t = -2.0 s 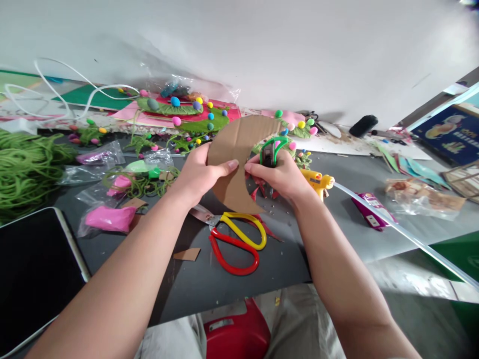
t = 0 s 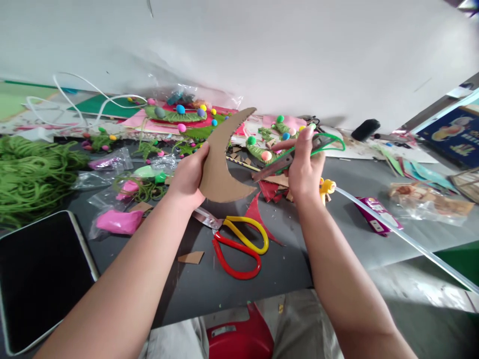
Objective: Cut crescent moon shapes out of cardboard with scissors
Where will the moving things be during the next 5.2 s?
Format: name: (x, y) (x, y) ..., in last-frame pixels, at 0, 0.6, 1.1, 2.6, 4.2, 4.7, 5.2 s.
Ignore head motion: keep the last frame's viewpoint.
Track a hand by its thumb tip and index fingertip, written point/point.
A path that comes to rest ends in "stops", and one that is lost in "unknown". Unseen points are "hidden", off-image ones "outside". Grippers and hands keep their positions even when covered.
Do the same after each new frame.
cardboard crescent moon: (216, 165) (213, 148) (215, 148) (217, 163) (219, 163) (221, 166) (210, 154)
green utility knife: (298, 155) (274, 149) (251, 156) (285, 143) (272, 147) (298, 127) (299, 142)
left hand: (213, 139)/(220, 149) (210, 147)/(215, 158) (216, 157)/(212, 164) (218, 173)/(220, 172) (220, 172)/(222, 174) (222, 172)/(223, 175) (195, 135)/(197, 160)
right hand: (302, 129)/(274, 147) (307, 131)/(258, 140) (266, 156)/(247, 149) (296, 140)/(286, 131) (281, 146)/(271, 140) (301, 132)/(300, 124) (322, 122)/(299, 134)

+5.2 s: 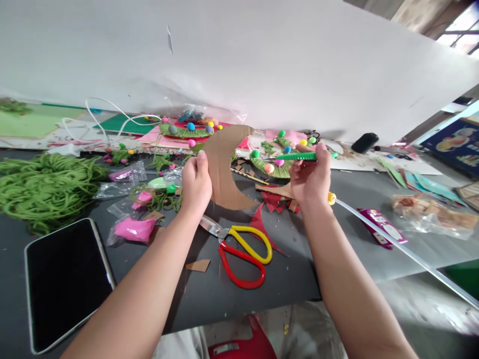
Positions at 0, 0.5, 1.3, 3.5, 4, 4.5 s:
cardboard crescent moon: (219, 168) (211, 137) (223, 145) (216, 144) stops
green utility knife: (299, 157) (277, 151) (248, 166) (252, 171) (257, 164) (250, 169)
left hand: (206, 151)/(206, 172) (215, 161)/(202, 160) (222, 163)/(217, 161) (218, 159)/(213, 163) stops
right hand: (320, 140)/(300, 149) (294, 143)/(293, 154) (254, 164)/(245, 168) (253, 171)/(246, 163) (260, 166)/(252, 163) (254, 172)/(248, 164)

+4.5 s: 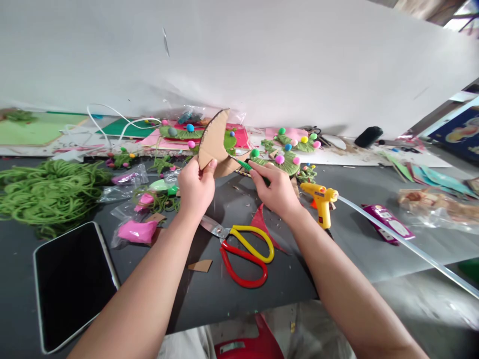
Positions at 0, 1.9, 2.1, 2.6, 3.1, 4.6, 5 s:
cardboard crescent moon: (214, 145) (209, 143) (208, 145) (205, 143) (206, 140) (190, 140) (198, 139)
green utility knife: (249, 169) (244, 168) (245, 169) (252, 166) (245, 165) (272, 155) (243, 168)
left hand: (215, 160)/(212, 164) (211, 160)/(208, 163) (211, 159)/(206, 166) (206, 157)/(200, 167) (211, 157)/(204, 162) (195, 156)/(188, 163) (203, 158)/(198, 163)
right hand: (253, 171)/(247, 163) (249, 171)/(243, 165) (250, 173)/(244, 164) (258, 172)/(252, 164) (252, 166)/(242, 174) (272, 164)/(269, 153) (248, 172)/(240, 162)

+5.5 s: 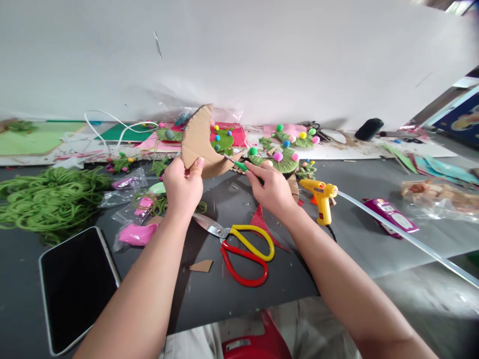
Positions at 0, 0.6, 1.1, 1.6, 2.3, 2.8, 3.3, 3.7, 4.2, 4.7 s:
cardboard crescent moon: (198, 143) (193, 140) (194, 142) (198, 144) (184, 140) (207, 134) (203, 137) (198, 135) (206, 139) (156, 117)
green utility knife: (244, 168) (253, 162) (242, 168) (252, 163) (252, 161) (262, 157) (236, 171) (243, 175) (235, 172) (248, 167)
left hand: (201, 161)/(195, 168) (197, 159)/(192, 165) (198, 160)/(193, 167) (200, 161)/(196, 166) (192, 155)/(180, 145) (226, 167)/(214, 157) (212, 164)/(203, 162) (203, 161)/(193, 163) (210, 165)/(202, 164) (188, 153)/(179, 153)
right hand: (248, 173)/(242, 164) (254, 165)/(248, 158) (247, 172)/(242, 163) (257, 169)/(253, 161) (252, 164)/(250, 162) (247, 163)/(252, 170) (240, 176)/(235, 167) (245, 180)/(241, 178) (237, 177)/(228, 172) (250, 175)/(246, 168)

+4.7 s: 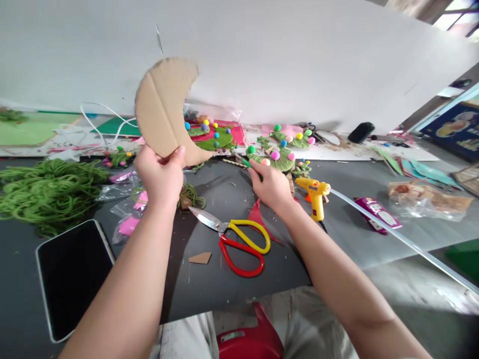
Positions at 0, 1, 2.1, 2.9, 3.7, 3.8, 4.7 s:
cardboard crescent moon: (161, 112) (182, 119) hidden (194, 120) (184, 116) (196, 123) (183, 116)
green utility knife: (249, 165) (252, 164) (248, 165) (245, 163) (252, 164) (253, 155) (255, 160)
right hand: (250, 172)/(247, 166) (253, 170)/(250, 164) (249, 168)/(245, 158) (247, 167)/(243, 159) (254, 169)/(251, 161) (254, 163)/(251, 154) (255, 165)/(253, 156)

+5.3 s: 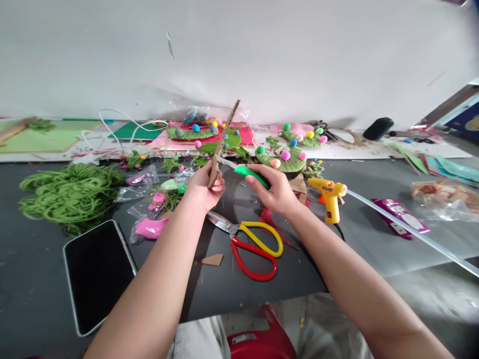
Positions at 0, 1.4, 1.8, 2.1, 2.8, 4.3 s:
cardboard crescent moon: (222, 146) (229, 159) (230, 161) (230, 162) (232, 162) (218, 157)
green utility knife: (247, 173) (253, 169) (255, 165) (256, 163) (263, 156) (259, 153)
left hand: (215, 164)/(215, 167) (222, 177)/(222, 174) (225, 181)/(224, 175) (226, 182)/(223, 174) (226, 180)/(223, 175) (209, 161)/(214, 164)
right hand: (248, 178)/(244, 170) (254, 173)/(248, 163) (257, 169)/(252, 159) (259, 167)/(254, 157) (263, 162)/(259, 152) (265, 159)/(261, 159)

